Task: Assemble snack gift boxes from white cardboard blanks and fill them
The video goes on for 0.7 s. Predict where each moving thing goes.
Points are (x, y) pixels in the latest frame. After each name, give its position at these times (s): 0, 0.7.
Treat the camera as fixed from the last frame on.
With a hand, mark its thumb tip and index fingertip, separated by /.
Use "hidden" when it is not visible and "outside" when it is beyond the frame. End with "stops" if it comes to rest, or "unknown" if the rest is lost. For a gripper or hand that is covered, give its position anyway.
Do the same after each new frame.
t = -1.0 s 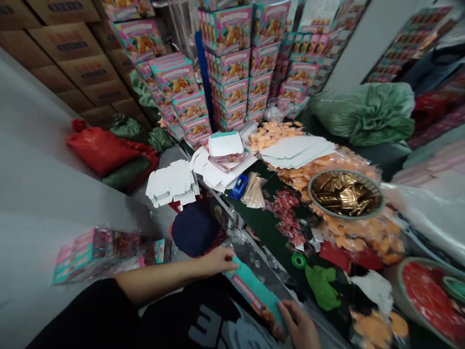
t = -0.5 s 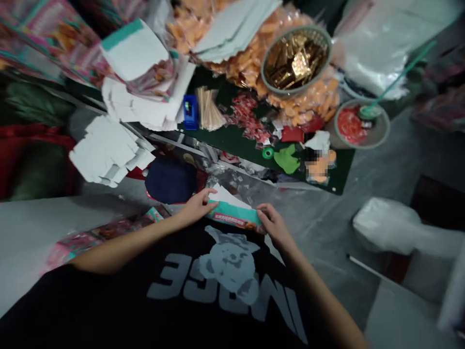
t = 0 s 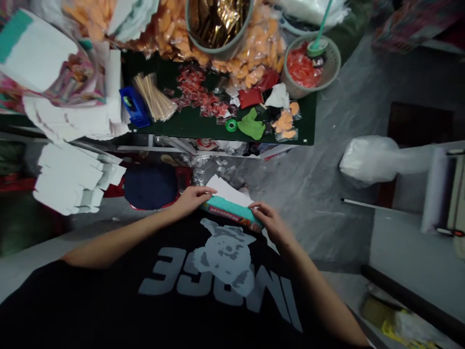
stack of flat white, teal and pink box blanks: (231, 205) (342, 198)
left hand: (214, 195)/(216, 193) (336, 200)/(325, 198)
right hand: (252, 208)/(249, 208) (353, 227)/(344, 215)

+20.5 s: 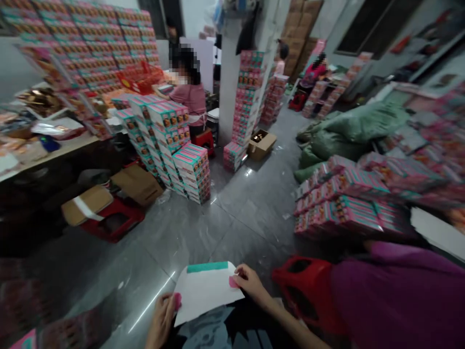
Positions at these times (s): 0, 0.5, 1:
stack of flat white, teal and pink box blanks: (206, 289) (242, 265) (249, 296)
right hand: (232, 277)/(234, 278) (262, 287)/(259, 280) (249, 346)/(260, 337)

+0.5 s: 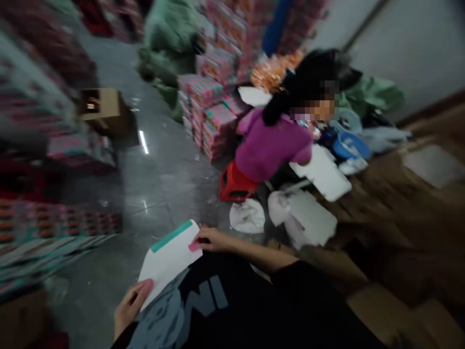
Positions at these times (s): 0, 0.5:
stack of flat white, teal and pink box blanks: (171, 259) (198, 261)
right hand: (198, 247)/(193, 245) (220, 284)/(223, 267)

